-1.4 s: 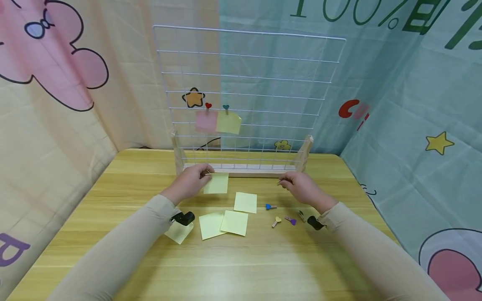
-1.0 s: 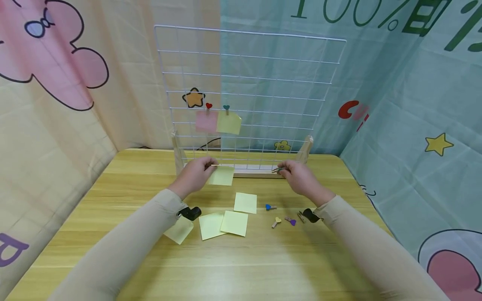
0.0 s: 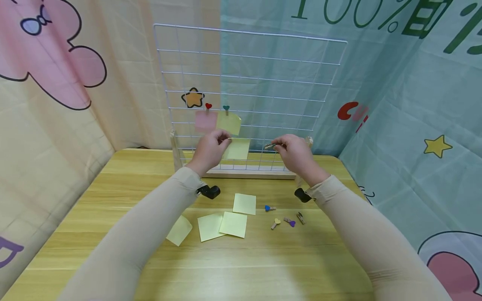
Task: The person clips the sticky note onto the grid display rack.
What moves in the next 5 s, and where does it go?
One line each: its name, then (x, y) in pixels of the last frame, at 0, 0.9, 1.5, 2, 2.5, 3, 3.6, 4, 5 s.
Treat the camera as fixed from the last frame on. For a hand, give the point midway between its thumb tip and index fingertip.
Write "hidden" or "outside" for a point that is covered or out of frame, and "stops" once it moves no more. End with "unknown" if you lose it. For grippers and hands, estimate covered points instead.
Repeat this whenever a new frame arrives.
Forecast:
yellow sticky note: (237, 149) (245, 135) (250, 128) stops
teal heart clothespin: (270, 145) (269, 127) (264, 119) (262, 114) (260, 112) stops
left hand: (229, 139) (237, 125) (241, 117) stops
right hand: (272, 145) (269, 128) (264, 118) (262, 113) (260, 111) (259, 109) stops

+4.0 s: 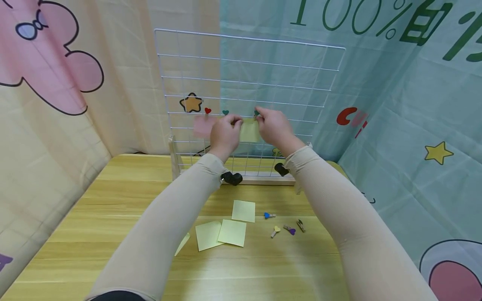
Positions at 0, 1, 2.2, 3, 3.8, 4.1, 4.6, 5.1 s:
curled yellow sticky note: (183, 242) (183, 242) (183, 242) (183, 242) (183, 242) (183, 242) (183, 242) (177, 250)
left hand: (241, 119) (241, 120) (220, 155) (186, 207) (175, 229) (173, 233) (172, 235) (171, 237)
right hand: (254, 110) (256, 111) (275, 159) (288, 202) (292, 219) (294, 224) (296, 228) (298, 228)

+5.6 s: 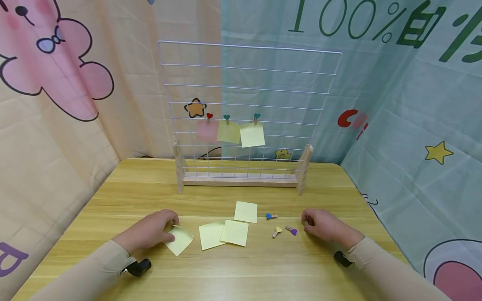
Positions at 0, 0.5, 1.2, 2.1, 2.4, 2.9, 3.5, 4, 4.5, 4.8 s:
curled yellow sticky note: (178, 239) (176, 242) (180, 224) (200, 200) (210, 191) (229, 177) (244, 163) (253, 154) (262, 147) (266, 142)
black heart clothespin: (304, 222) (305, 223) (307, 217) (305, 202) (303, 197) (302, 186) (302, 173) (299, 163) (294, 152) (288, 142)
left hand: (174, 235) (172, 232) (170, 215) (192, 190) (202, 183) (219, 170) (235, 156) (243, 146) (253, 139) (256, 134)
right hand: (303, 228) (303, 229) (301, 221) (305, 203) (305, 198) (304, 187) (303, 175) (300, 164) (296, 152) (291, 143)

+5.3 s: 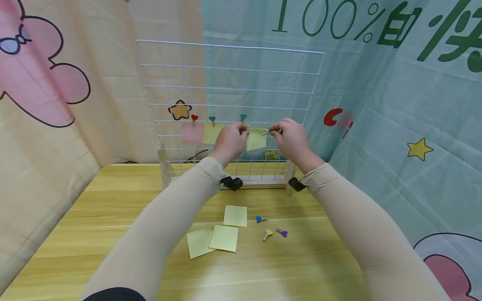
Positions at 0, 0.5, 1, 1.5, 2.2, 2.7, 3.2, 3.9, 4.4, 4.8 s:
black heart clothespin: (268, 132) (266, 124) (264, 123) stops
left hand: (248, 131) (249, 127) (249, 127) (249, 128) (249, 128) (248, 128) (248, 129) (249, 130) (244, 140) (227, 158)
right hand: (269, 131) (266, 122) (264, 121) (262, 122) (260, 119) (257, 120) (259, 122) (257, 122) (256, 132) (262, 151)

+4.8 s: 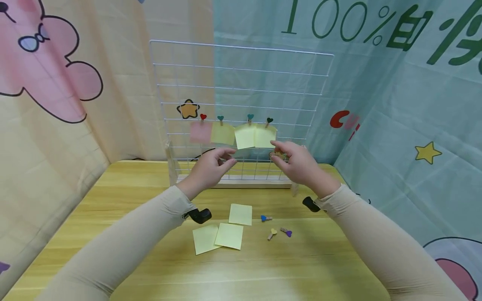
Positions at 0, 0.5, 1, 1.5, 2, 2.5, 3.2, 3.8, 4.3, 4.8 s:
left hand: (235, 157) (219, 184) (213, 196) (207, 210) (200, 228) (198, 239) (199, 245) (199, 245) unknown
right hand: (269, 150) (276, 171) (277, 186) (280, 198) (279, 213) (279, 225) (279, 235) stops

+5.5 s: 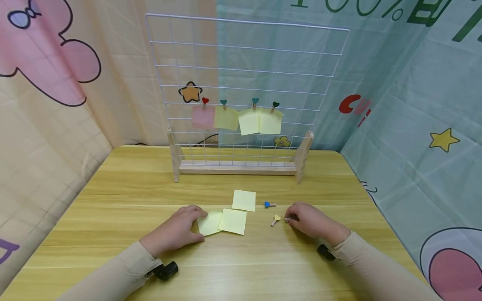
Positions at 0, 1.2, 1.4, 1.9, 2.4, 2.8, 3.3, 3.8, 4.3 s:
yellow sticky note: (209, 222) (208, 220) (208, 220) (208, 219) (209, 218) (209, 218) (205, 217) (205, 214) (204, 209)
purple heart clothespin: (289, 220) (287, 218) (287, 218) (286, 218) (285, 218) (285, 217) (285, 213) (285, 210) (284, 207)
left hand: (204, 228) (203, 225) (203, 225) (202, 223) (202, 220) (202, 218) (199, 213) (199, 209) (198, 206)
right hand: (287, 223) (285, 222) (284, 222) (283, 222) (282, 221) (282, 220) (281, 218) (280, 216) (282, 211)

